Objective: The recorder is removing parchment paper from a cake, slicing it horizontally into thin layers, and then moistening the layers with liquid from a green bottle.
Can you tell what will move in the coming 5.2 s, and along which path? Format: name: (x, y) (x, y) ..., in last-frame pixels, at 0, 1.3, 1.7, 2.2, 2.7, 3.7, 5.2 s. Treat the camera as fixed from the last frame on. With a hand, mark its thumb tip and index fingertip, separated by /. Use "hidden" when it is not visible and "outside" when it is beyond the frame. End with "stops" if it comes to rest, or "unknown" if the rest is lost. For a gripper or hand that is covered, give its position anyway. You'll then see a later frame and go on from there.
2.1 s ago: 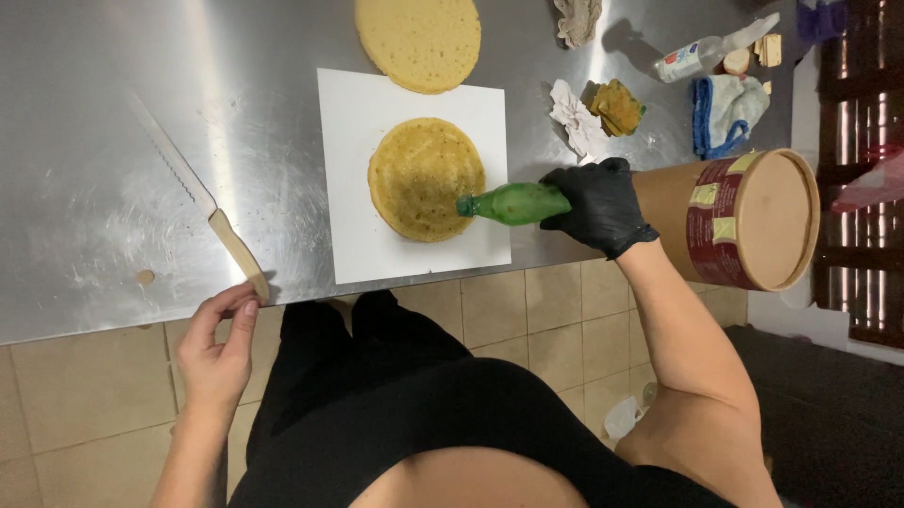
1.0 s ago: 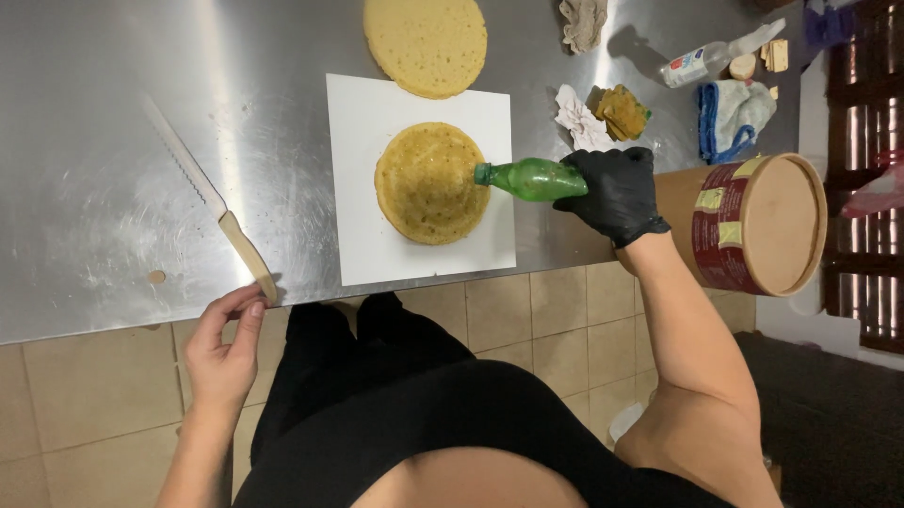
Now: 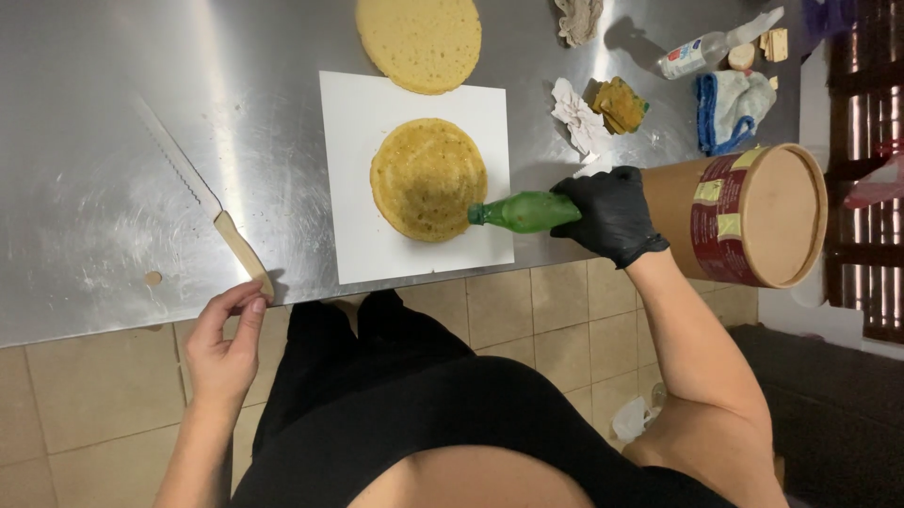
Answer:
green plastic bottle: (533, 212) (467, 169) (471, 167) (526, 141) (521, 61) (484, 43) (459, 6)
left hand: (259, 302)/(255, 284) (210, 313)/(204, 294) (177, 307)/(171, 289) (198, 276)/(197, 258) (232, 276)/(225, 259) (377, 151)/(365, 119) (232, 220)/(229, 201)
right hand: (554, 234)/(556, 198) (494, 197)/(495, 158) (493, 201)/(498, 157) (529, 187)/(549, 134) (542, 95)/(548, 50) (509, 73)/(511, 28) (488, 27)/outside

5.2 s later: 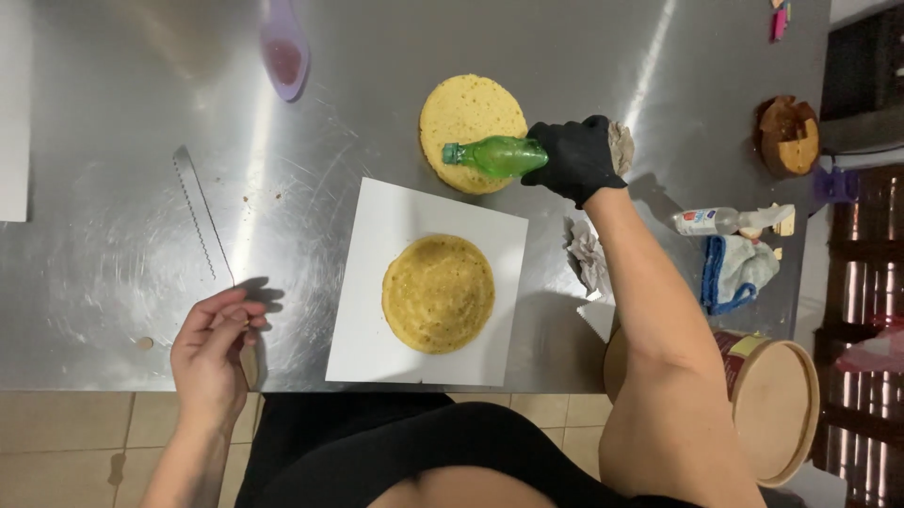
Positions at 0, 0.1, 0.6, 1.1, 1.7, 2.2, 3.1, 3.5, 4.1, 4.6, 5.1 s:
green plastic bottle: (503, 157) (498, 148) (502, 91) (557, 104) (572, 162) (555, 173) (511, 98) (516, 152) (547, 113) (538, 146) (529, 110)
left hand: (239, 314)/(242, 294) (227, 324)/(229, 305) (198, 352)/(195, 333) (200, 349)/(198, 335) (204, 343)/(204, 327) (194, 347)/(193, 331) (176, 367)/(172, 351) (177, 367)/(175, 351) (185, 368)/(183, 353) stops
right hand: (525, 180)/(534, 146) (520, 172)/(530, 137) (523, 123)/(536, 87) (574, 135)/(591, 102) (589, 194)/(601, 160) (576, 199)/(588, 167) (536, 124)/(547, 89) (542, 174)/(549, 142) (568, 139)/(581, 107) (564, 166)/(572, 136) (560, 133)/(571, 102)

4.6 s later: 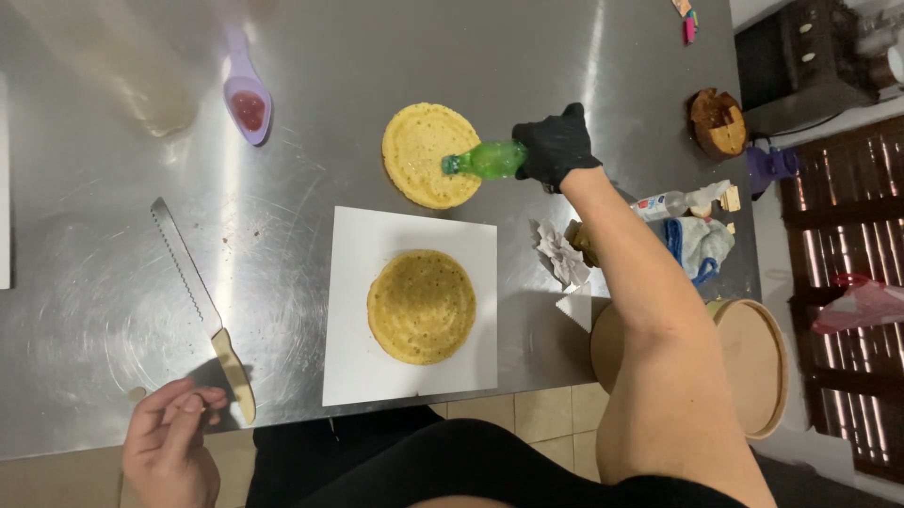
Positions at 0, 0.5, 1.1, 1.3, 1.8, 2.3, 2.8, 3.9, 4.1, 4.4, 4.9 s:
green plastic bottle: (493, 159) (480, 129) (494, 127) (499, 128) (508, 135) (497, 149) (465, 143) (466, 97) (475, 95) (494, 99) (522, 127)
left hand: (192, 404)/(188, 390) (190, 405)/(188, 391) (190, 406)/(185, 392) (190, 406)/(186, 392) (193, 405)/(189, 391) (190, 407)/(188, 392) (181, 420)/(177, 405) (166, 430)/(161, 417) (168, 425)/(164, 416) (173, 421)/(170, 414) (185, 411)/(182, 404)
right hand: (519, 173)/(521, 146) (510, 145)/(515, 117) (523, 143)/(527, 112) (528, 146)/(532, 116) (536, 153)/(539, 124) (523, 167)/(529, 137) (495, 157)/(499, 131) (490, 118)/(497, 87) (500, 115)/(509, 86) (517, 122)/(527, 93) (544, 149)/(554, 125)

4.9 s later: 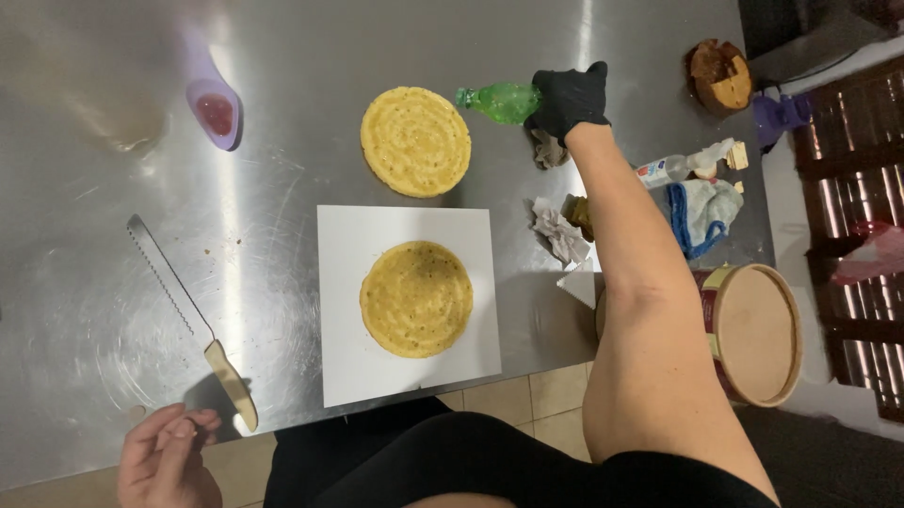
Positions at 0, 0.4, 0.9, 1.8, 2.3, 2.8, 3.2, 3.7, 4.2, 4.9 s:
green plastic bottle: (506, 102) (519, 142) (500, 172) (441, 160) (423, 129) (457, 108) (493, 131) (485, 135) (464, 100) (493, 91)
left hand: (184, 425)/(181, 418) (195, 413)/(193, 400) (197, 414)/(193, 400) (172, 435)/(168, 422) (160, 449)/(154, 435) (163, 445)/(159, 434) (176, 432)/(172, 419) (175, 433)/(171, 419) (172, 445)/(168, 430) (174, 436)/(170, 422)
right hand: (531, 123)/(540, 96) (543, 162)/(549, 133) (525, 192)/(530, 164) (468, 174)/(470, 147) (453, 147)/(455, 115) (481, 130)/(490, 96) (520, 156)/(527, 114) (516, 153)/(518, 117) (494, 125)/(498, 86) (519, 118)/(527, 76)

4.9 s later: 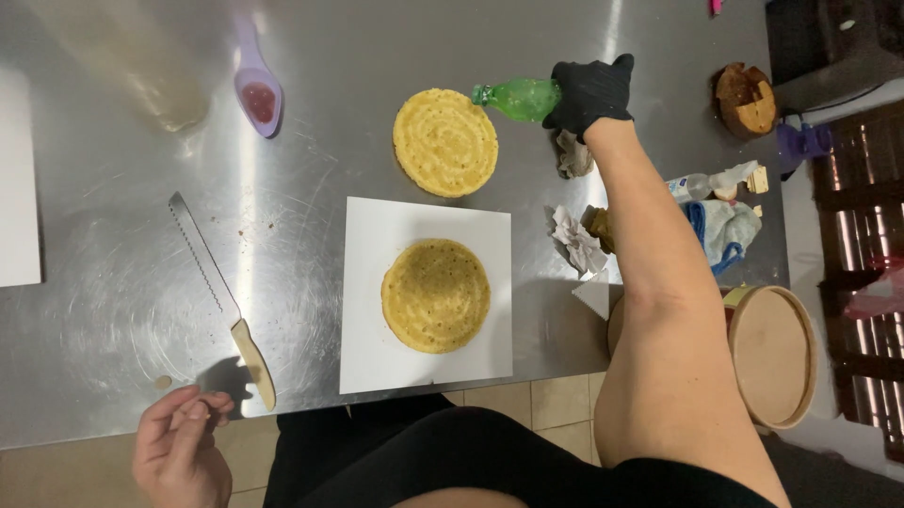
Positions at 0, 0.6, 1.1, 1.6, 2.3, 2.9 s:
green plastic bottle: (524, 99) (480, 104) (514, 103) (536, 130) (508, 154) (496, 155)
right hand: (547, 127)/(558, 86) (510, 125)/(516, 89) (541, 128)/(550, 91) (563, 155)/(570, 122) (537, 173)/(541, 143) (524, 180)/(530, 146)

